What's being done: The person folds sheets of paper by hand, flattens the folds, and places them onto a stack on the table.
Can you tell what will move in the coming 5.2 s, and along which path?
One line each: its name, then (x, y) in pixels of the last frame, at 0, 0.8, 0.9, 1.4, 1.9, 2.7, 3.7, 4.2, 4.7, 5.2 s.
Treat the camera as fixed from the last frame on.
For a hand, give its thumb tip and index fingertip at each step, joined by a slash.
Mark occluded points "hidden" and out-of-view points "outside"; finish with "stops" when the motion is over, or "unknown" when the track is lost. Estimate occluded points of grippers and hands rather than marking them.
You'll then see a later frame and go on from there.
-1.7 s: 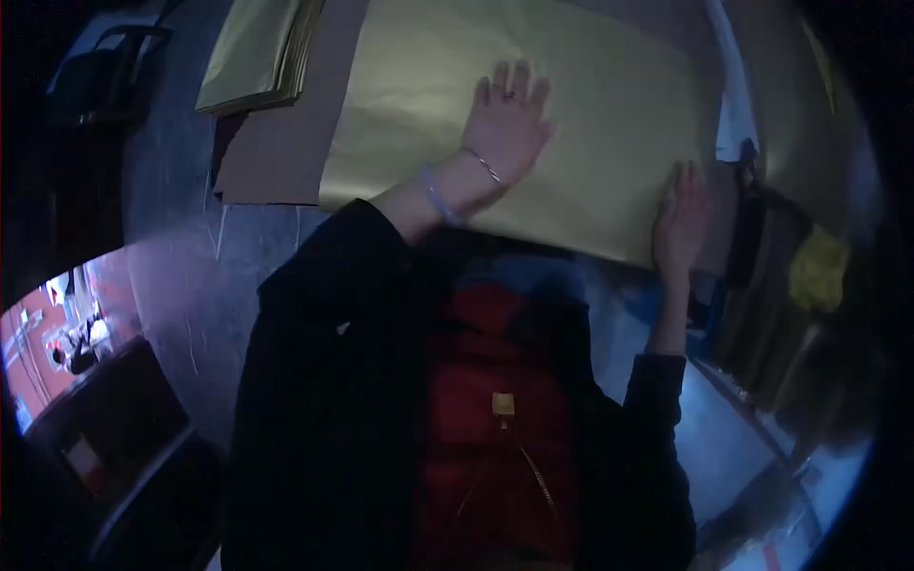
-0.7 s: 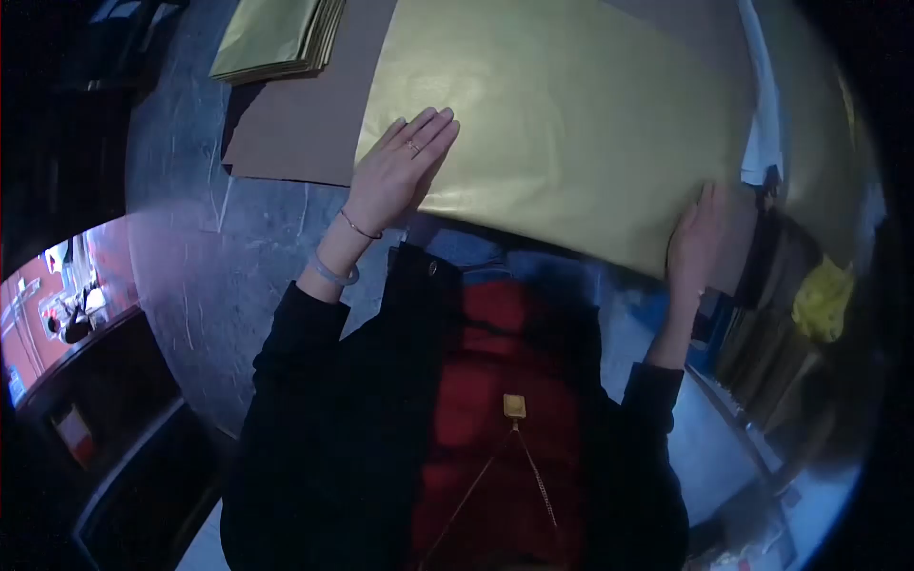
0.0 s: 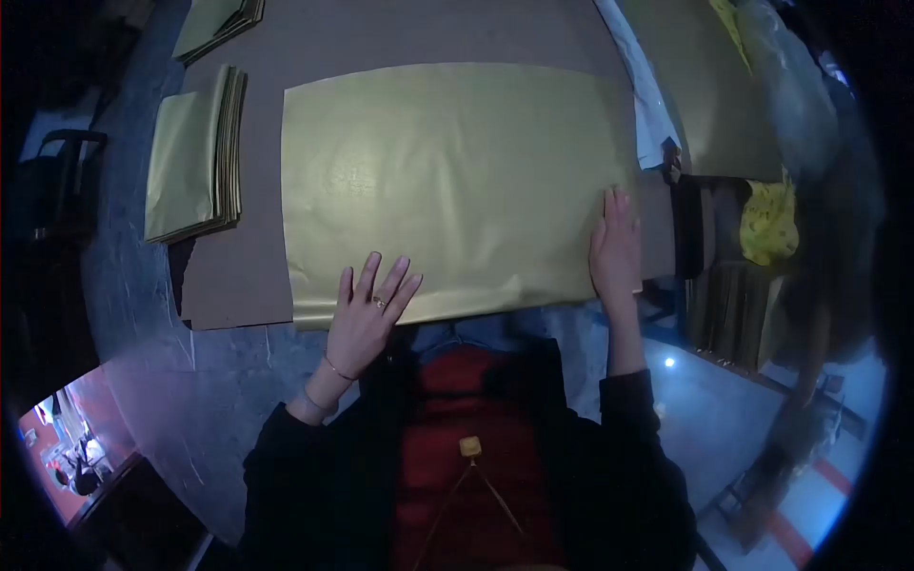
large gold paper sheet: (460, 186) (471, 184) (475, 182) (457, 146) (455, 136) stops
left hand: (383, 307)/(415, 276) (395, 306)/(413, 271) (394, 302)/(411, 268) (360, 254)/(381, 217) (387, 272)/(393, 212) (401, 265)/(387, 211) (393, 257)/(384, 209) unknown
right hand: (601, 221)/(611, 190) (638, 269)/(645, 281) (639, 273)/(641, 285) (634, 220)/(633, 235) (630, 206)/(637, 214) (628, 198)/(634, 211) (626, 202)/(632, 220) (627, 199)/(632, 217) (522, 167)/(532, 145) (371, 223)/(382, 170)

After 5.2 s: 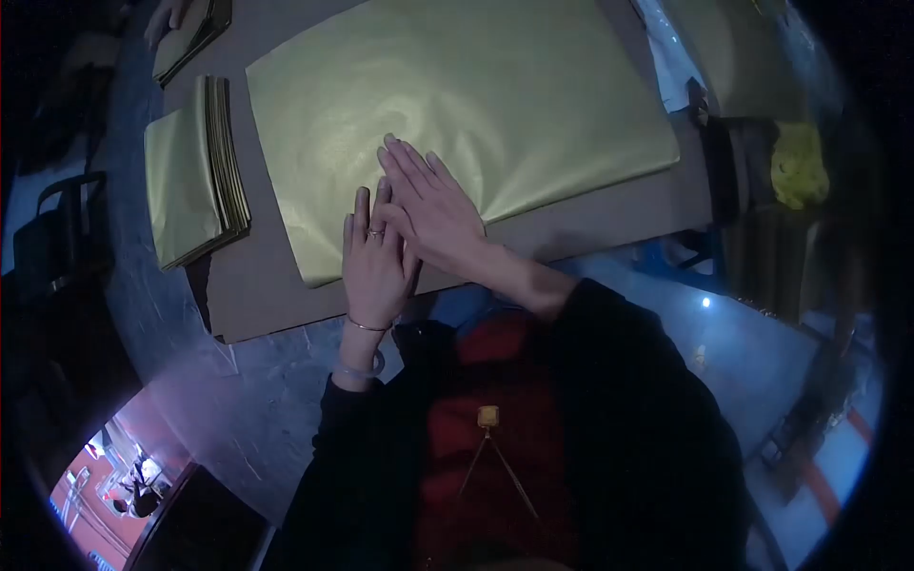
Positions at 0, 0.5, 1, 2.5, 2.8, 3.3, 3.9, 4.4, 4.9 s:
large gold paper sheet: (457, 97) (457, 97) (457, 97) (457, 97) (457, 97) (457, 97) (457, 97) (415, 85) (416, 99)
left hand: (416, 239)/(398, 197) (415, 234)/(399, 188) (557, 196)/(546, 146) (332, 257)/(297, 236) (333, 260)/(297, 239) (510, 251)/(485, 194) (521, 262)/(501, 204) (456, 282)/(436, 234) (431, 295)/(414, 267)
right hand: (385, 208)/(386, 150) (611, 135)/(631, 101) unknown

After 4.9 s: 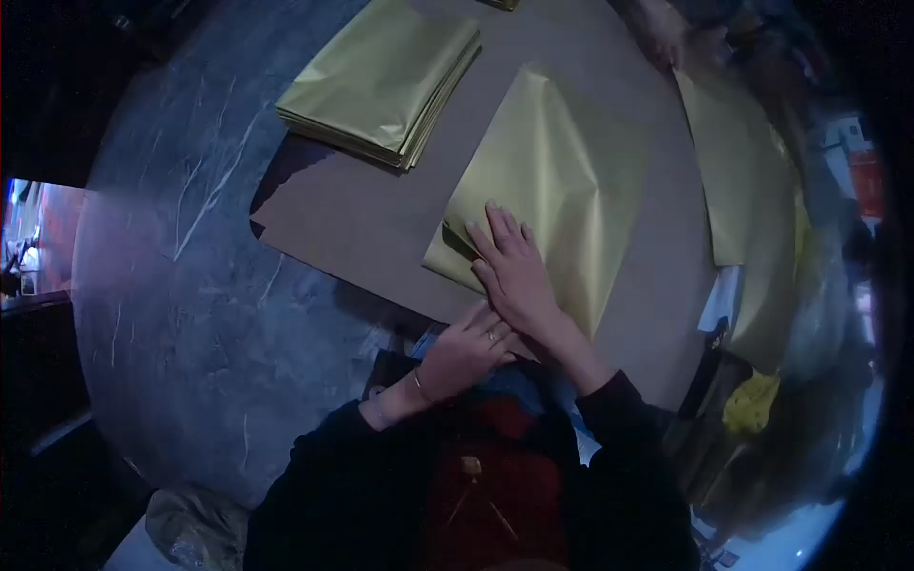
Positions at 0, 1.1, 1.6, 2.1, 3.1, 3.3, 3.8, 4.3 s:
large gold paper sheet: (554, 197) (545, 203) (547, 205) (545, 204) (539, 204) (536, 201) (531, 207) (527, 205)
left hand: (513, 355)/(516, 326) (427, 302)/(431, 268) (431, 305)/(434, 273) (429, 305)/(432, 274) (449, 303)/(454, 273) (448, 299)/(459, 273) (479, 275)/(474, 267) (479, 274)/(482, 255)
right hand: (476, 264)/(471, 223) (470, 285)/(453, 251) (472, 294)/(464, 270) (471, 293)/(462, 274) (474, 298)/(463, 273) (486, 304)/(474, 278) (553, 359)/(572, 331) (575, 343)/(608, 316)

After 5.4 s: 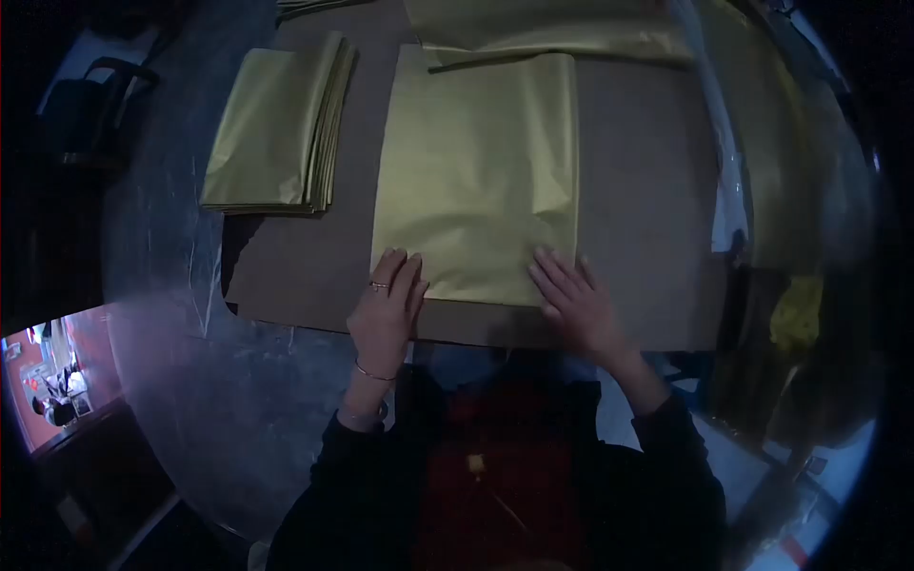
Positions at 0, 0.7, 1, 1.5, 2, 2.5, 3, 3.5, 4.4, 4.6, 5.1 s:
left hand: (420, 281)/(415, 260) (417, 280)/(414, 258) (420, 284)/(411, 260) (422, 284)/(408, 259) (457, 292)/(407, 260) (461, 289)/(413, 258) (454, 288)/(409, 259) (456, 290)/(412, 259) (539, 344)/(540, 306) (530, 346)/(516, 298) (427, 303)/(403, 285)
right hand: (544, 308)/(533, 267) (565, 203)/(554, 167) (566, 181)/(556, 144) (565, 146)/(552, 113) unknown

